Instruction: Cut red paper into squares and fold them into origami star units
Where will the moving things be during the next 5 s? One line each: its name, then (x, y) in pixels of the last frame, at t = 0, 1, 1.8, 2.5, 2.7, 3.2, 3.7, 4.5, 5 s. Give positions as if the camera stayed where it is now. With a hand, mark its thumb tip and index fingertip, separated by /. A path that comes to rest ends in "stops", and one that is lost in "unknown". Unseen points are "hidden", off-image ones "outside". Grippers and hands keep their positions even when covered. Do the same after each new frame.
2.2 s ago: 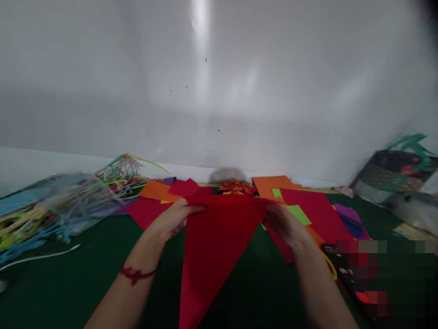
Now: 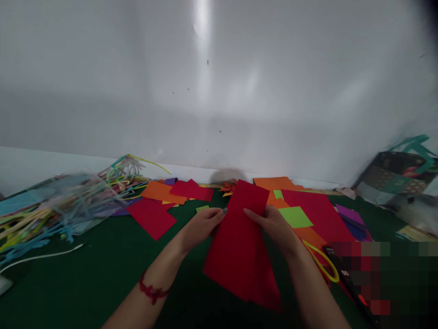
large angular red paper sheet: (241, 249) (229, 263) (229, 266) (245, 249) (247, 246) (253, 233) (251, 227) (229, 215) (229, 220)
left hand: (229, 212)/(229, 225) (219, 204)/(216, 218) unknown
right hand: (246, 209)/(240, 206) (233, 221)/(224, 223) (232, 234)/(229, 246) (252, 215)/(243, 219) (253, 212)/(245, 215) (259, 201)/(252, 203) (259, 200)/(256, 203) (255, 212)/(257, 217) (259, 215)/(263, 221)

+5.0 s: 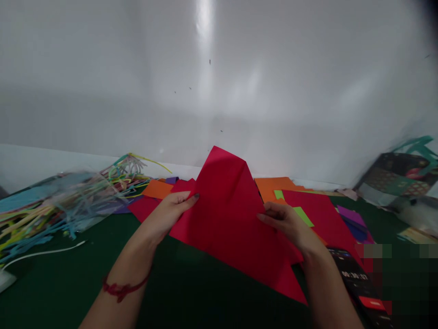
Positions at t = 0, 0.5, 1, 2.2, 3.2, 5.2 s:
large angular red paper sheet: (229, 219) (235, 222) (236, 235) (235, 257) (255, 251) (248, 261)
red and yellow handled scissors: (329, 266) (329, 266) (329, 266) (329, 266) (329, 266) (320, 248)
small red paper offcut: (286, 248) (286, 248) (286, 248) (286, 248) (286, 248) (278, 210)
left hand: (202, 198)/(207, 205) (202, 192)/(210, 193) unknown
right hand: (260, 214)/(263, 221) (257, 212)/(256, 215) (248, 218)/(246, 216) (238, 228)/(233, 234) (290, 219)/(293, 216) (298, 227)/(292, 218)

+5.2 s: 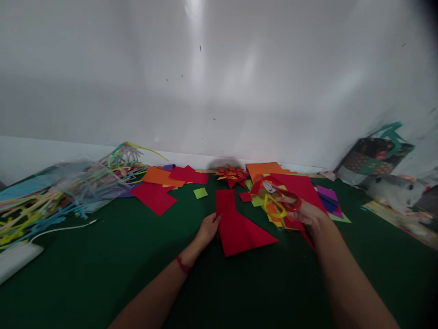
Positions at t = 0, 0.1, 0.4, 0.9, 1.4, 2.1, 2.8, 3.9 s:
large angular red paper sheet: (237, 228) (233, 222) (217, 207) (226, 207) (229, 225) (215, 197) (229, 197) (230, 213)
red and yellow handled scissors: (279, 201) (265, 204) (260, 205) (260, 211) (263, 211) (264, 212) (257, 213) (264, 212)
small red paper offcut: (262, 187) (250, 184) stops
left hand: (223, 214)/(223, 221) (219, 210)/(220, 217) (204, 201)/(204, 210) (212, 203)/(214, 209) (203, 204)/(211, 213) (204, 192)/(201, 203) (219, 199)/(220, 210) (213, 201)/(221, 199)
right hand: (277, 199)/(273, 194) (263, 207)/(263, 193) (251, 211)/(253, 206) (249, 210)/(254, 208) (251, 212)/(257, 208) (256, 208)/(261, 208) (247, 213)/(251, 207) (254, 211)/(252, 205)

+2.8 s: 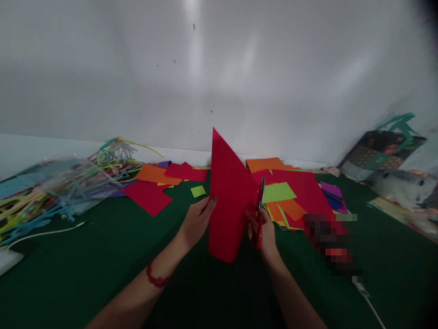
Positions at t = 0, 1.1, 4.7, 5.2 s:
large angular red paper sheet: (229, 196) (230, 214) (217, 173) (217, 173)
red and yellow handled scissors: (259, 214) (268, 213) hidden (235, 228)
left hand: (217, 200)/(218, 211) (211, 201)/(220, 198) (210, 177)/(205, 179) (209, 177)/(205, 179)

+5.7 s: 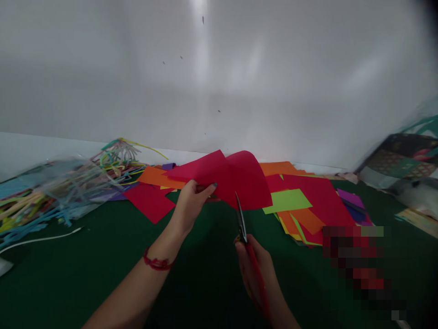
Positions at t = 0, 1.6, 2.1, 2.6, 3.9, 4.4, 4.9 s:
large angular red paper sheet: (226, 178) (209, 174) (209, 172) (212, 171) (213, 176) stops
left hand: (217, 184)/(215, 182) (208, 186)/(204, 193) (215, 188)/(211, 190) (216, 187)/(213, 187) (221, 197)/(219, 202) stops

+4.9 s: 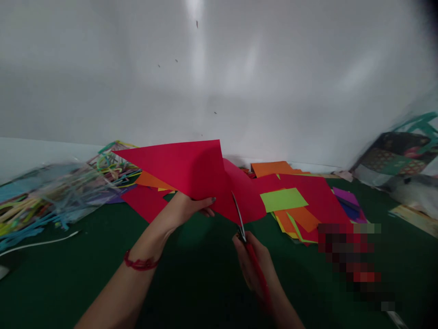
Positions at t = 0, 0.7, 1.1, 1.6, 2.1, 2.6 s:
large angular red paper sheet: (207, 178) (206, 179) (203, 177) (209, 192) (208, 176) (212, 173)
left hand: (217, 199)/(214, 204) (217, 200)/(214, 202) (203, 184)/(206, 177) (205, 201)/(204, 197) (200, 186)/(197, 194) (206, 186)/(203, 191)

